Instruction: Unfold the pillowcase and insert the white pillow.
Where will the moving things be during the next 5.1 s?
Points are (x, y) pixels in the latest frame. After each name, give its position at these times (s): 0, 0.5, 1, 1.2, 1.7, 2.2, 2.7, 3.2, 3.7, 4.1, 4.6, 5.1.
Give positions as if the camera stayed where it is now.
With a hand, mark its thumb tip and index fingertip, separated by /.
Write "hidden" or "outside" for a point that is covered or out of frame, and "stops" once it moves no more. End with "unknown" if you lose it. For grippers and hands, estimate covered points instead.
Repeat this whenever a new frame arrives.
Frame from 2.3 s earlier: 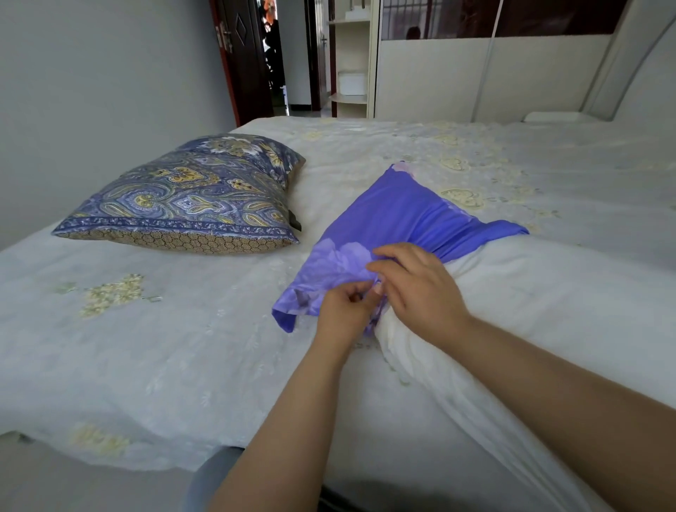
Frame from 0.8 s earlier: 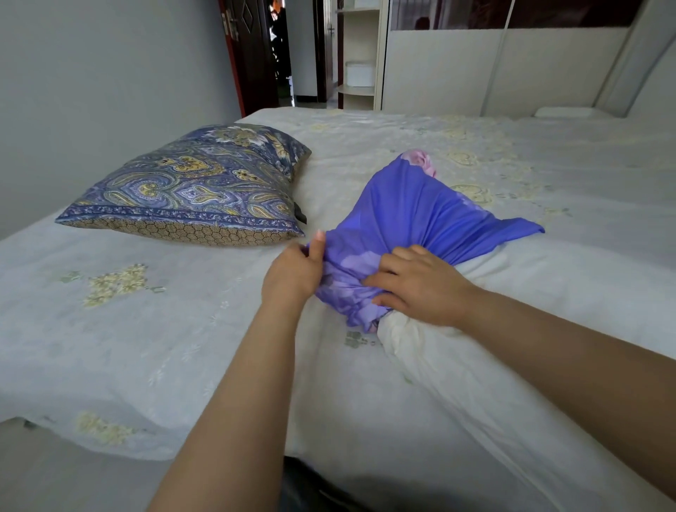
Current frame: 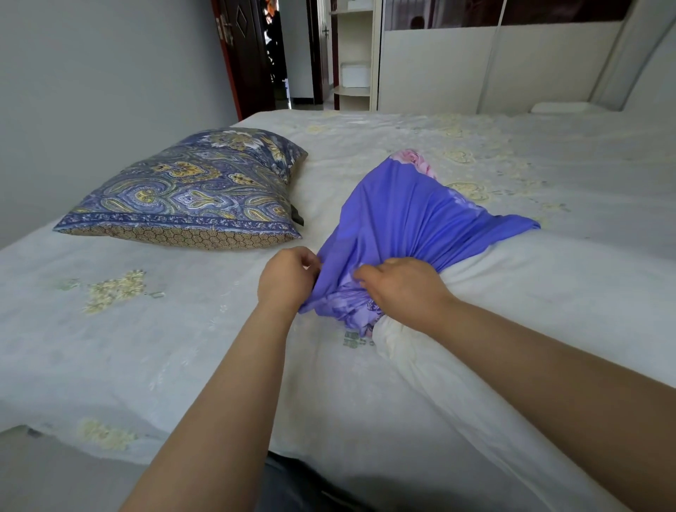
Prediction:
purple floral pillowcase: (399, 227) (402, 221) (419, 218) (421, 218) (424, 216) (399, 224) (388, 241) (395, 225) (361, 261) (367, 269) (364, 279) (398, 282)
white pillow: (555, 322) (555, 322) (555, 322) (555, 322) (555, 322) (555, 322) (555, 322) (607, 390) (639, 376) outside (667, 421) outside
left hand: (314, 264)/(319, 267) (326, 267)/(331, 265) (371, 264)/(374, 258) (366, 263)/(378, 259) (357, 226)/(359, 237) (333, 252)/(335, 250) (332, 272)/(319, 281) (333, 218)/(341, 226) (291, 244)/(302, 249) (291, 254)/(300, 261) (295, 278)/(307, 278) (287, 241)/(281, 245)
right hand: (375, 297)/(371, 285) (359, 259)/(376, 279) (383, 265)/(382, 284) (382, 290)/(380, 268) (415, 269)/(418, 285) (370, 264)/(387, 281) (357, 336)/(363, 319) (366, 314)/(371, 319) (437, 303)/(436, 321) (447, 303)/(450, 312) (415, 332)/(421, 365) (558, 349)/(556, 367)

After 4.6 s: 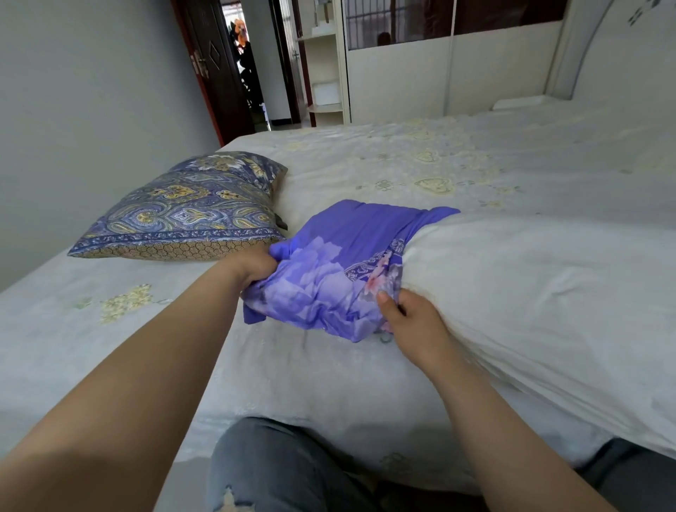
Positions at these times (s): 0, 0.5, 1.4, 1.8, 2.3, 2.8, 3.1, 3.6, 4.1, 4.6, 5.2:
purple floral pillowcase: (336, 259) (367, 260) (374, 275) (368, 290) (392, 286) (395, 304) (390, 302) (391, 310) (364, 114) (341, 229) (381, 235)
white pillow: (518, 301) (560, 275) (598, 298) (619, 312) (624, 310) (629, 315) (596, 323) (579, 323) (600, 121) (509, 238) (569, 255)
left hand: (282, 268)/(291, 268) (273, 242)/(268, 246) (269, 268)/(263, 271) (272, 285)/(262, 289) (298, 246)/(282, 265) (354, 220)/(315, 225) (369, 241)/(351, 227) (384, 235)/(369, 188) (309, 143)/(313, 135) (303, 269)/(307, 267) (323, 273)/(307, 263)
right hand: (377, 292)/(383, 316) (483, 287)/(491, 306) (455, 335)/(486, 323) (454, 250)/(481, 277) (519, 245)/(530, 244) (500, 277)/(522, 283) (452, 218)/(473, 220) (442, 233)/(449, 246) (436, 102)/(451, 107) (397, 218)/(405, 232) (515, 229)/(524, 223)

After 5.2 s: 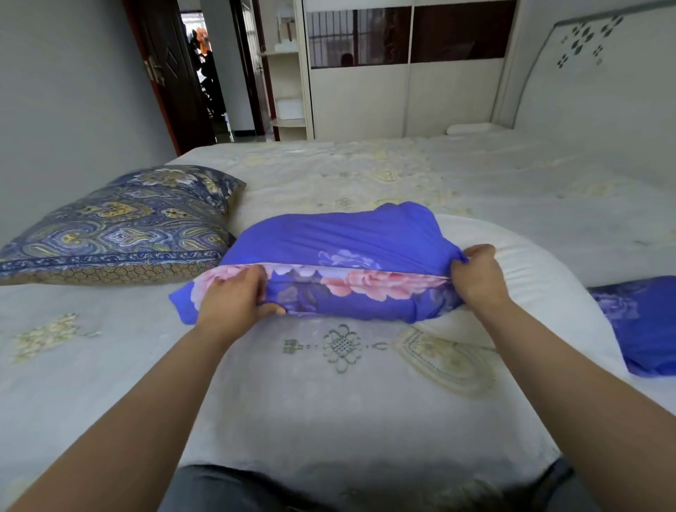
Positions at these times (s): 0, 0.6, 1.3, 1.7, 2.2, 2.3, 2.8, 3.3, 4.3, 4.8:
purple floral pillowcase: (336, 262) (326, 282) (322, 278) (310, 283) (304, 278) (316, 264) (333, 277) (316, 286) (341, 271) (343, 196)
white pillow: (512, 285) (476, 276) (478, 282) (486, 284) (474, 282) (477, 284) (489, 285) (490, 288) (514, 310) (376, 318)
left hand: (275, 302)/(258, 291) (324, 241)/(296, 244) (395, 242)/(390, 250) (408, 244)/(415, 247) (390, 241)/(393, 247) (413, 254)/(417, 256) (331, 249)/(309, 230) (373, 276)/(344, 271) (333, 317)/(339, 305) (299, 204)/(311, 181)
right hand: (464, 256)/(472, 251) (377, 255)/(390, 251) (401, 261)/(401, 251) (419, 277)/(419, 266) (412, 249)/(383, 264) (425, 245)/(387, 259) (445, 252)/(447, 242) (408, 248)/(413, 265) (471, 262)/(505, 262) (399, 247)/(424, 242)

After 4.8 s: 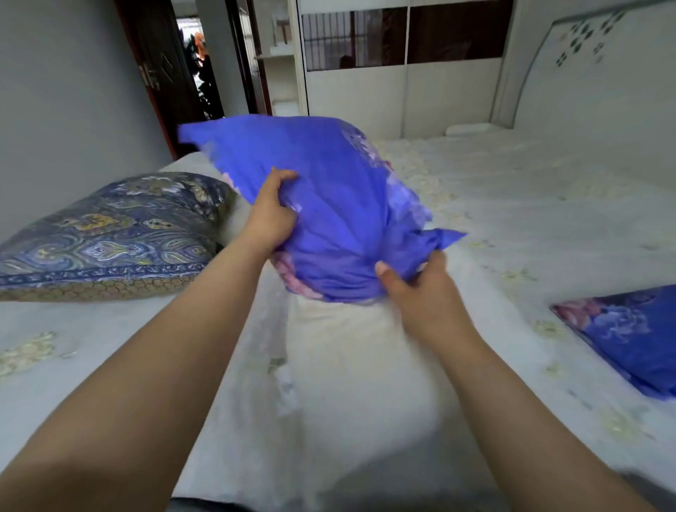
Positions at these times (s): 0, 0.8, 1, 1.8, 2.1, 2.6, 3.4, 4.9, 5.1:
purple floral pillowcase: (327, 206) (336, 243) (340, 250) (370, 288) (375, 306) (377, 312) (347, 279) (371, 305) (366, 299)
white pillow: (364, 338) (373, 342) (377, 346) (390, 402) (390, 402) (397, 420) (378, 374) (357, 361) (359, 348)
left hand: (283, 214)/(295, 189) (343, 292)/(339, 287) (322, 293)/(324, 280) (273, 353)/(295, 353) (240, 343)/(295, 357) (316, 399)/(293, 380) (366, 375)/(351, 299) (328, 353)/(320, 338) (328, 358)/(319, 339)
right hand: (387, 261)/(415, 255) (398, 249)/(399, 226) (436, 247)/(427, 223) (582, 307)/(574, 299) (557, 331)/(520, 350) (495, 363)/(518, 390) (445, 337)/(443, 345) (494, 350)/(476, 354) (459, 305)/(440, 320)

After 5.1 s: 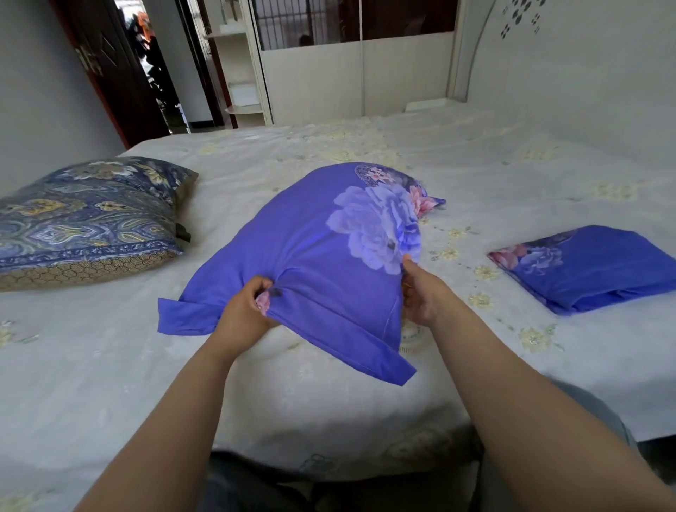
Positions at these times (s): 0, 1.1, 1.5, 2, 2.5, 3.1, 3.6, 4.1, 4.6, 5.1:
purple floral pillowcase: (317, 253) (316, 249) (303, 261) (300, 272) (303, 275) (264, 200) (333, 183) (307, 192) (306, 186) (317, 195)
white pillow: (312, 296) (313, 304) (296, 313) (298, 313) (305, 304) (323, 239) (323, 258) (329, 263) (334, 263) (335, 275)
left hand: (281, 305)/(276, 294) (304, 335)/(277, 317) (278, 348)/(254, 326) (177, 383)/(180, 379) (240, 339)/(209, 283) (354, 328)/(363, 338) (222, 305)/(194, 307) (220, 359)/(220, 374) (255, 236)/(251, 226) (296, 236)/(283, 224)
right hand: (401, 254)/(387, 269) (303, 330)/(315, 283) (308, 365)/(303, 356) (330, 422)/(323, 421) (349, 324)/(389, 318) (255, 224)/(259, 190) (320, 293)/(340, 235) (264, 315)/(267, 247) (252, 309)/(260, 286) (325, 230)/(334, 228)

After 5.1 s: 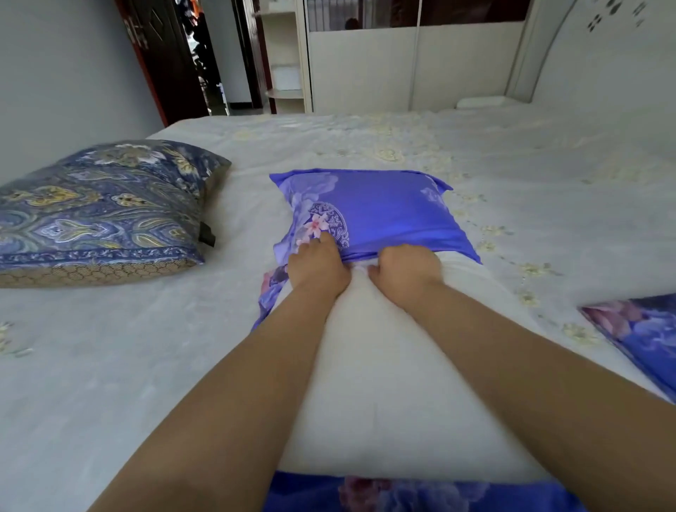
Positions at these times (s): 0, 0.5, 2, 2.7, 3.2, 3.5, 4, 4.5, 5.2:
purple floral pillowcase: (370, 213) (365, 222) (376, 229) (375, 247) (383, 251) (379, 242) (391, 248) (340, 228) (331, 246)
white pillow: (380, 311) (380, 311) (380, 311) (380, 311) (380, 311) (380, 311) (402, 345) (373, 320) (362, 328)
left hand: (338, 261)/(323, 243) (319, 279)/(323, 277) (354, 273)/(354, 276) (337, 301)/(333, 299) (291, 322)/(301, 297) (299, 319)/(310, 298) (321, 319)/(295, 321) (293, 304)/(269, 303) (237, 384)/(248, 352)
right hand: (376, 259)/(387, 256) (453, 244)/(453, 232) (412, 266)/(426, 250) (532, 317)/(522, 314) (538, 325)/(529, 311) (491, 298)/(473, 269) (475, 318)/(506, 333) (464, 265)/(492, 233) (343, 455)/(343, 373)

